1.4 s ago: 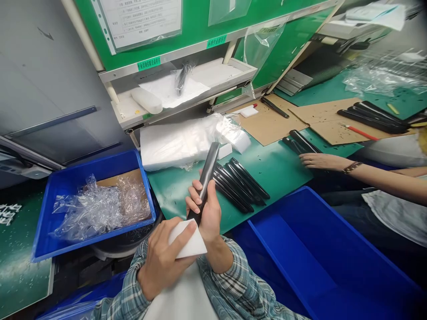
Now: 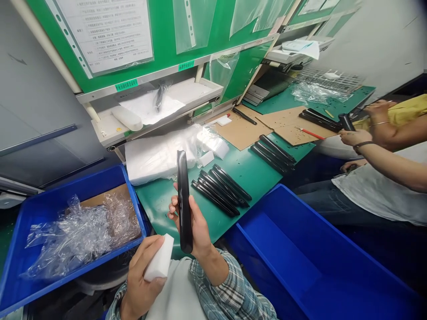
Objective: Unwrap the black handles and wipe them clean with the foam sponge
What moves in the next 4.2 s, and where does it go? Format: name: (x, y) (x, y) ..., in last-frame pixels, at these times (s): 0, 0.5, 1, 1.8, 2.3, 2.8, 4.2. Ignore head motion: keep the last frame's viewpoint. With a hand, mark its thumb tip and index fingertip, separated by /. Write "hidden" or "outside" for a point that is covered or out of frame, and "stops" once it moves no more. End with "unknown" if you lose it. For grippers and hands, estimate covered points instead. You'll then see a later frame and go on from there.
white foam sponge: (159, 259) (163, 257) (162, 256) (167, 238) (159, 234) (155, 232) (165, 240)
glossy black handle: (184, 201) (182, 203) (180, 203) (185, 195) (190, 212) (189, 229) (181, 248)
left hand: (165, 280)/(163, 240) (166, 278)/(166, 239) (166, 274)/(166, 237) (171, 253)/(169, 224) (160, 247)/(160, 220) (155, 251)/(150, 216) (167, 246)/(172, 228)
right hand: (190, 194)/(177, 189) (188, 195)/(178, 195) (192, 192)/(178, 186) (196, 191)/(186, 182) (193, 195)/(180, 204) (188, 198)/(173, 216) (177, 211)/(170, 246)

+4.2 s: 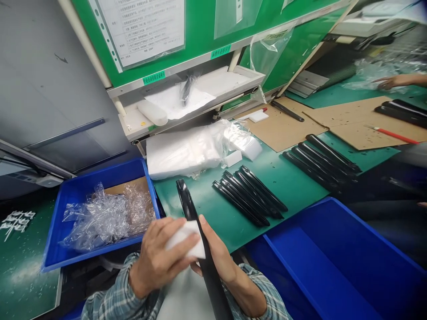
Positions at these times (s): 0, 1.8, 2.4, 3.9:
white foam sponge: (187, 240) (167, 232) (192, 235) (162, 222)
glossy black handle: (203, 251) (207, 252) hidden (229, 211)
left hand: (188, 246)/(194, 228) (174, 248)/(176, 224) (194, 240)/(197, 223) (162, 225)/(165, 213)
right hand: (200, 211)/(190, 245) (200, 208)/(186, 232) unknown

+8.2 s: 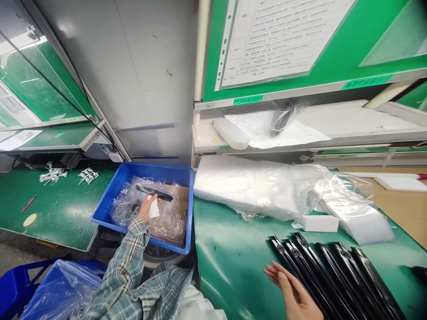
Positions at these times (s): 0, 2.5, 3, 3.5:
white foam sponge: (154, 209) (171, 226) (172, 219) (172, 219)
black handles in clear wrap: (155, 192) hidden (187, 224) (191, 219)
left hand: (159, 195)/(159, 195) (191, 214)/(188, 206) (148, 203)/(145, 200) (153, 195)/(151, 195)
right hand: (276, 270)/(269, 264) (170, 214)/(169, 212) (177, 218)/(184, 225) (183, 216)/(190, 227)

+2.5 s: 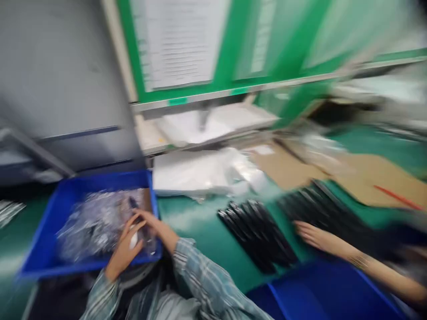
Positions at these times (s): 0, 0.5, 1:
left hand: (152, 218)/(149, 211) (105, 221)/(101, 220) (110, 211)/(108, 211)
right hand: (124, 233)/(123, 231) (137, 230)/(145, 234) (143, 226)/(151, 233)

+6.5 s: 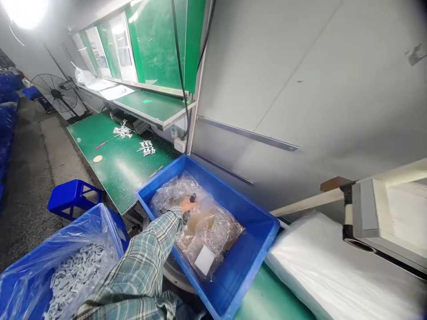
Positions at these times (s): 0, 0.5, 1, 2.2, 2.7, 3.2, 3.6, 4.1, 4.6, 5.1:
white foam sponge: (205, 260) (205, 260) (205, 260) (205, 260) (206, 246) (208, 233) outside outside outside outside
glossy black handle: hidden (197, 214) (249, 257) outside outside outside outside outside hidden hidden
clear plastic sleeve: hidden (197, 214) (255, 252) outside hidden hidden hidden hidden hidden hidden

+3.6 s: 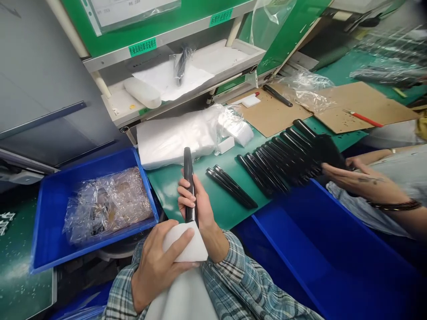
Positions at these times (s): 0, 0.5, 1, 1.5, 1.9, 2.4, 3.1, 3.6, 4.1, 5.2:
white foam sponge: (186, 243) (183, 244) (183, 248) (185, 248) (183, 249) (183, 250) (188, 248) (187, 254) (184, 265) (184, 251)
glossy black handle: (189, 188) (195, 193) (196, 190) (204, 187) (197, 191) (201, 190) (208, 190) (205, 188) (208, 191) (201, 191)
left hand: (191, 260)/(191, 232) (178, 244)/(193, 234) (181, 249)/(194, 237) (179, 250)/(193, 239) (178, 250)/(192, 240) (177, 248)/(192, 238) (184, 245)/(197, 228) (188, 254)/(193, 233) (185, 264)/(189, 241) (187, 253)/(195, 231)
right hand: (191, 170)/(190, 177) (196, 173)/(194, 186) (200, 171)/(196, 188) (206, 176)/(198, 190) (207, 176)/(200, 189) (207, 176)/(199, 190) (215, 173)/(211, 188) (213, 171)/(209, 179) (213, 172)/(211, 179) (204, 178)/(200, 192)

